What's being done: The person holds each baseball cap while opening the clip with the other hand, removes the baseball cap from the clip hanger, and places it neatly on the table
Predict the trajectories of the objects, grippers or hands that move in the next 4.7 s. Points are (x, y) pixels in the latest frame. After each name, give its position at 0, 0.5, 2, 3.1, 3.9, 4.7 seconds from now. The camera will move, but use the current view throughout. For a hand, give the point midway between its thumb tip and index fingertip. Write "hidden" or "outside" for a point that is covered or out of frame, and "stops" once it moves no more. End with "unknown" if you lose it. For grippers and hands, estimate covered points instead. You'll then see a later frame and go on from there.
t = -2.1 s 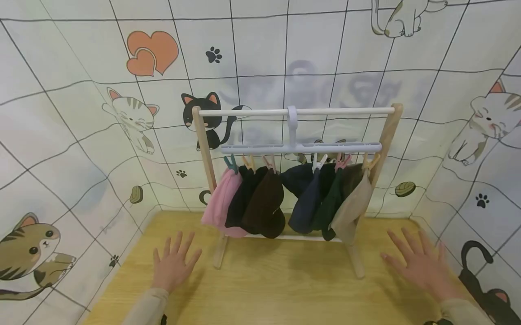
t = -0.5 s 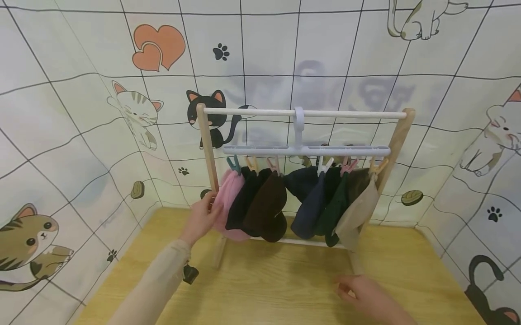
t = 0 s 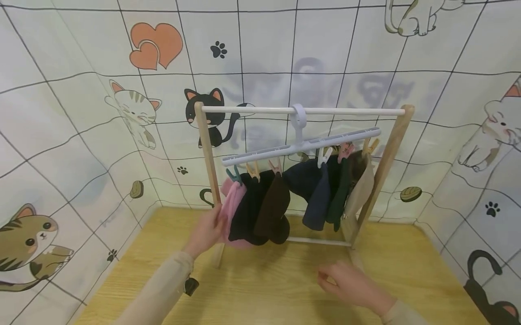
pink baseball cap: (231, 209) (237, 217) (242, 234) (239, 244) (241, 250) (235, 275)
left hand: (229, 216) (237, 225) (246, 246) (238, 252) (234, 251) (224, 265)
right hand: (319, 281) (292, 252) (246, 189) (243, 196) (246, 194) (243, 191)

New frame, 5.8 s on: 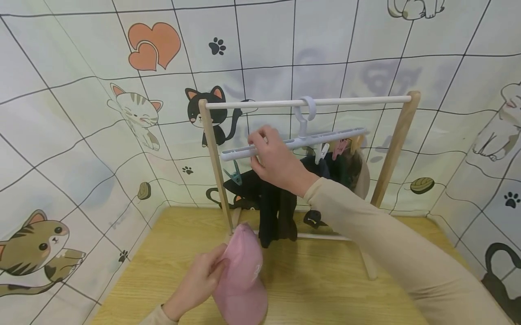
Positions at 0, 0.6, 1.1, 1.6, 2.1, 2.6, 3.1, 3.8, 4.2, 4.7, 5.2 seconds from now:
pink baseball cap: (243, 275) (231, 278) (241, 277) (228, 272) (231, 281) (248, 288) stops
left hand: (230, 264) (227, 257) (231, 258) (207, 257) (201, 270) (195, 260) (217, 261) (239, 243) (260, 208) (267, 190) (265, 193)
right hand: (255, 150) (271, 146) (273, 147) stops

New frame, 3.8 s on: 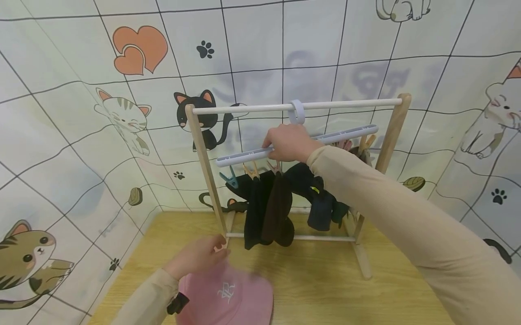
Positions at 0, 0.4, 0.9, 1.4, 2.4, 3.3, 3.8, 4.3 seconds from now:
black baseball cap: (255, 209) (255, 209) (256, 206) (253, 210) (257, 225) (259, 235) (255, 250) (250, 258)
left hand: (231, 249) (252, 213) (259, 194) (257, 197) (259, 203) (261, 206) (257, 212) (253, 223)
right hand: (270, 154) (270, 153) (269, 152) (268, 151) (252, 169) (260, 174) stops

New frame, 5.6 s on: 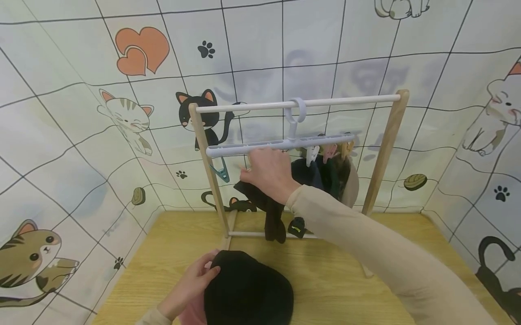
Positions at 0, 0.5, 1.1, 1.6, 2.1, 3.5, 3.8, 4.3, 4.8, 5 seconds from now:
black baseball cap: (247, 290) (243, 292) (236, 293) (236, 293) (243, 297) stops
left hand: (225, 265) (216, 269) (210, 273) (211, 272) (215, 254) (272, 197) (277, 189) (277, 193) (277, 188) (279, 193)
right hand: (255, 171) (257, 169) (268, 136) (271, 138) (273, 144) (279, 149) (279, 149) (281, 148) (283, 150) (282, 156)

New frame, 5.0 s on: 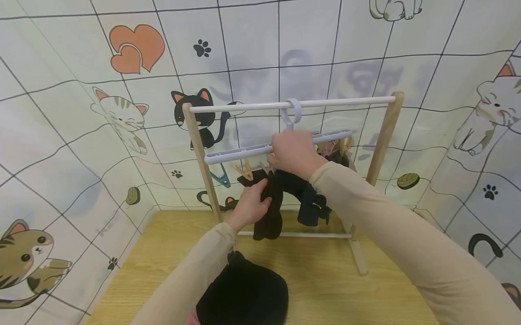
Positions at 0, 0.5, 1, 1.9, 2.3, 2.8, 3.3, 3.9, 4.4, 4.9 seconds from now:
brown baseball cap: (269, 207) (265, 213) (266, 216) (268, 266) (263, 280) (259, 288) (256, 290) stops
lavender clip hanger: (289, 145) (286, 146) (285, 147) (284, 146) (281, 146) (277, 144) (275, 144) (273, 143) (273, 143) (278, 145)
left hand: (275, 192) (270, 194) (270, 203) (268, 244) (255, 253) (239, 262) (235, 263) (231, 273) stops
right hand: (279, 156) (267, 168) (269, 165) (268, 167) (265, 168) (260, 168) (273, 176) (317, 160) (323, 163) (338, 158)

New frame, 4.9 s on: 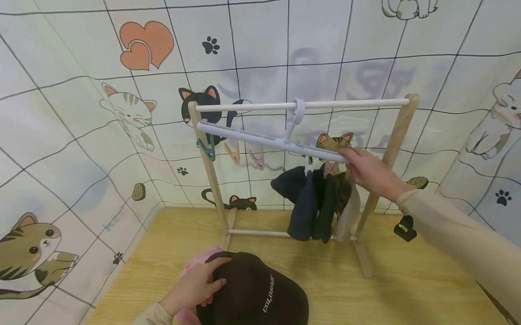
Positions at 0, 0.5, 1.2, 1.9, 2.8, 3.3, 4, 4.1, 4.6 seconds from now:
navy baseball cap: (300, 200) (300, 200) (300, 200) (300, 200) (294, 206) (298, 209) (298, 206) (294, 205) (283, 204)
lavender clip hanger: (284, 144) (288, 145) (288, 145) (288, 145) (288, 146) (290, 147) (296, 144) (295, 144) (292, 142)
left hand: (234, 271) (233, 265) (247, 245) (288, 209) (315, 188) (317, 186) (317, 188) (314, 187) (303, 186)
right hand: (345, 158) (357, 154) (363, 149) (365, 150) (361, 158) (360, 159) (337, 170) (332, 172) (326, 172)

